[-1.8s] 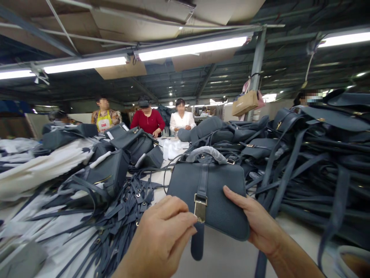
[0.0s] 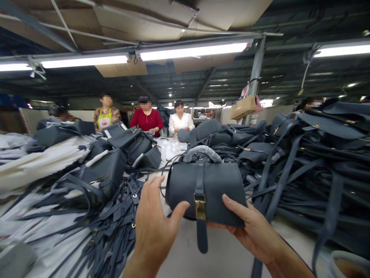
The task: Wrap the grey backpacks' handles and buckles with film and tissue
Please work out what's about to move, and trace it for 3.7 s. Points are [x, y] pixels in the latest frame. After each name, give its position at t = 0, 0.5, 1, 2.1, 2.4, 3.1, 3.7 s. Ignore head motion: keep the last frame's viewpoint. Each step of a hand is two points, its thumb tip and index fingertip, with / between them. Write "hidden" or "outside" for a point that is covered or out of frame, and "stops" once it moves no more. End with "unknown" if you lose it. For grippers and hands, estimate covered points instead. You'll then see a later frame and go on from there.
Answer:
grey backpack with gold buckle: [205, 192] [197, 201] [198, 198] [200, 190] [194, 200] [198, 190] [204, 187]
left hand: [181, 200]/[165, 182] [205, 246]/[179, 226] [192, 229]/[181, 221] [182, 205]/[174, 210] [188, 221]/[175, 221] [175, 211]/[178, 218] [180, 210]/[185, 197]
right hand: [220, 193]/[210, 189] [210, 206]/[200, 203] [207, 204]/[199, 200] [208, 193]/[208, 184] unknown

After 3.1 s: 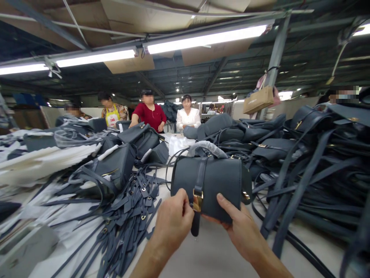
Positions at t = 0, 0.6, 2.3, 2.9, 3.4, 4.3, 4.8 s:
grey backpack with gold buckle: [208, 187] [215, 184] [210, 219] [204, 226] [206, 230] [205, 207] [197, 216]
left hand: [184, 207]/[187, 214] [190, 206]/[194, 194] [179, 186]/[182, 185] [182, 199]/[183, 194] [181, 203]/[186, 188] [209, 227]/[212, 233] [153, 184]/[150, 190]

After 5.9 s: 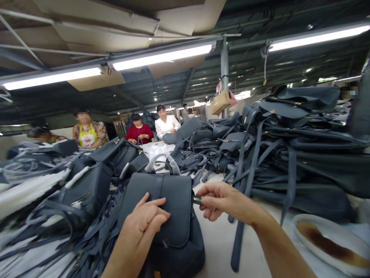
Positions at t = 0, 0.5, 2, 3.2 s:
grey backpack with gold buckle: [162, 220] [157, 219] [154, 212] [153, 211]
left hand: [161, 214]/[170, 223] [191, 199]/[201, 200] [183, 194]/[188, 202] [183, 196]/[188, 203]
right hand: [199, 201]/[196, 197] [200, 204]/[204, 202] [195, 187]/[196, 195] [193, 188]/[196, 196]

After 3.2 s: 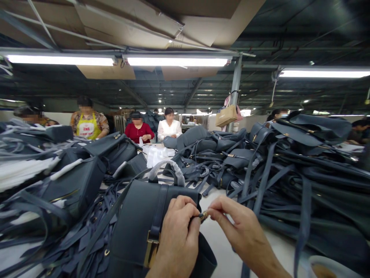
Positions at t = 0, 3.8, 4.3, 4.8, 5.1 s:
grey backpack with gold buckle: [156, 230] [156, 254] [159, 244] [160, 244] [157, 256]
left hand: [194, 217]/[202, 228] [153, 260]/[162, 260] [155, 185]/[161, 178] [165, 173]/[169, 172] [163, 188]/[169, 182]

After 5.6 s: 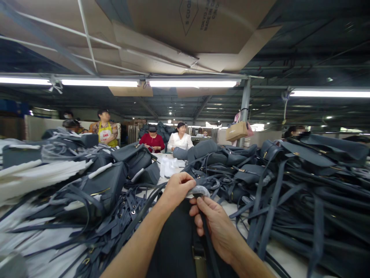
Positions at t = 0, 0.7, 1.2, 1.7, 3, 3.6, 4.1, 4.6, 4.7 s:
grey backpack with gold buckle: [185, 239] [187, 248] stops
grey strap tag with gold eyelet: [203, 219] [202, 212] [203, 231] [195, 223] [192, 221] [196, 218] [195, 222] stops
left hand: [194, 182]/[194, 186] [196, 183]/[194, 189] [197, 229]/[209, 231] [200, 233]/[195, 226] [196, 224]/[192, 228] [199, 234]/[193, 222] [190, 223]/[188, 223] [190, 224]/[194, 230] [192, 232]/[197, 232]
right hand: [193, 192]/[192, 200] [193, 200]/[193, 206] [202, 240]/[198, 246] [197, 229]/[193, 218] [194, 228]/[192, 232] [199, 229]/[202, 237] [202, 232]/[197, 234] [197, 226]/[193, 218] [197, 227]/[191, 215]

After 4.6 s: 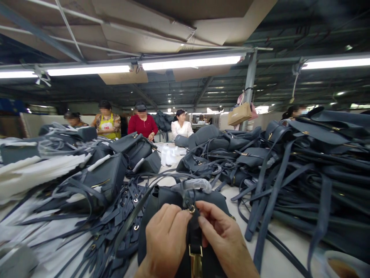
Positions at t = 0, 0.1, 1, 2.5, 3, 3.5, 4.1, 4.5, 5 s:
grey strap tag with gold eyelet: [191, 209] [193, 211] [194, 216] [194, 234] [197, 252] [187, 231] [189, 224] stops
left hand: [187, 214]/[192, 220] [190, 224]/[195, 222] [185, 236]/[199, 231] [193, 217]/[190, 217] [192, 221]/[192, 218] [199, 216]/[197, 216] [201, 211]/[196, 213] [200, 217]/[195, 210] [198, 218]/[195, 209]
right hand: [195, 215]/[192, 206] [195, 217]/[190, 204] [201, 226]/[197, 212] unknown

